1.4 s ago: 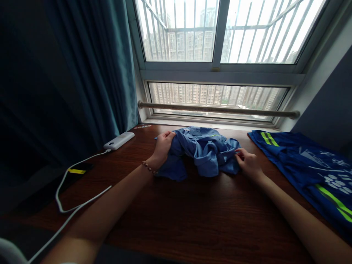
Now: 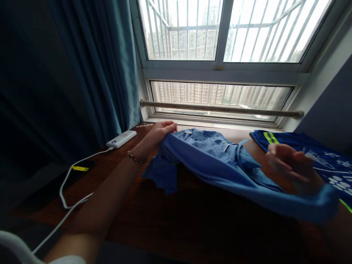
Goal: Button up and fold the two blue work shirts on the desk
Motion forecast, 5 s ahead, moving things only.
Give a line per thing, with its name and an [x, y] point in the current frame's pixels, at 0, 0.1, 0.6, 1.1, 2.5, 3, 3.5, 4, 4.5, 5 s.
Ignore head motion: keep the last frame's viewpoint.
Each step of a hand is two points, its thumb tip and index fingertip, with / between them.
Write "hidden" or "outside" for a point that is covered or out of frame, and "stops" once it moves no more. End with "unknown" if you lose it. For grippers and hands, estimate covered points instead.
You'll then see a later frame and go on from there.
light blue work shirt: [212, 165] [217, 174] [210, 179] [210, 186] [209, 181] [198, 192] [195, 194] [197, 182] [201, 173] [201, 170]
left hand: [176, 126]/[175, 133] [185, 150]/[182, 154] [177, 155]/[174, 154] [175, 152]/[171, 146] [208, 202]/[202, 187] outside [186, 205]/[185, 205] [201, 147]/[201, 142] [202, 139]/[202, 139] [201, 140]/[202, 135]

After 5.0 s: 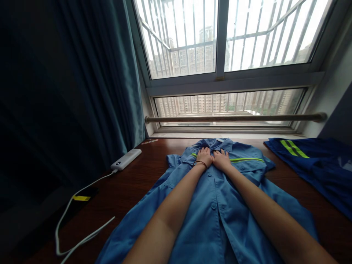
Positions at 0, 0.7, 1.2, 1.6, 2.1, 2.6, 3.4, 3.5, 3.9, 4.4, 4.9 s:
left hand: [210, 155]/[210, 149] [210, 155]/[211, 151] [209, 159]/[208, 157] [210, 159]/[209, 156] [212, 159]/[209, 157] [212, 161]/[208, 158] [210, 158]/[208, 156] [209, 158]/[208, 156] [210, 156]/[206, 157] [208, 156]/[206, 155] [206, 152]/[209, 149]

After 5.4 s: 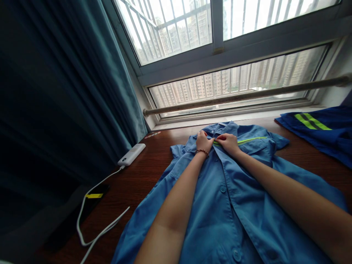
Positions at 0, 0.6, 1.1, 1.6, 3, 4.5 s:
left hand: [215, 138]/[208, 136] [217, 135]/[214, 142] stops
right hand: [217, 139]/[216, 140] [216, 138]/[216, 138] [216, 138]/[216, 136] [216, 139]/[219, 137] [217, 141]/[221, 137] [216, 149]/[214, 149]

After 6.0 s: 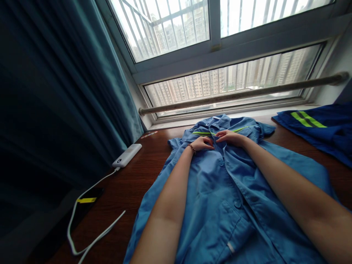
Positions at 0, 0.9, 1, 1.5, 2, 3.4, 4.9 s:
left hand: [215, 149]/[214, 148] [213, 143]/[211, 143] [214, 143]/[212, 143] [213, 145]/[213, 145] [213, 144]/[211, 144] [212, 147]/[210, 144] [212, 139]/[214, 139]

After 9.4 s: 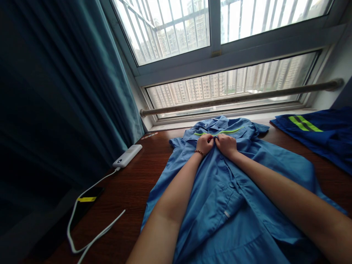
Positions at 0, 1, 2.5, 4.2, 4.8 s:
left hand: [213, 139]/[215, 139] [211, 139]/[215, 137] [211, 139]/[216, 138] [214, 151]/[210, 145] [213, 143]/[209, 138]
right hand: [217, 138]/[220, 140] [216, 139]/[218, 141] [215, 140]/[217, 140] [219, 132]/[218, 138] [217, 146]/[216, 146]

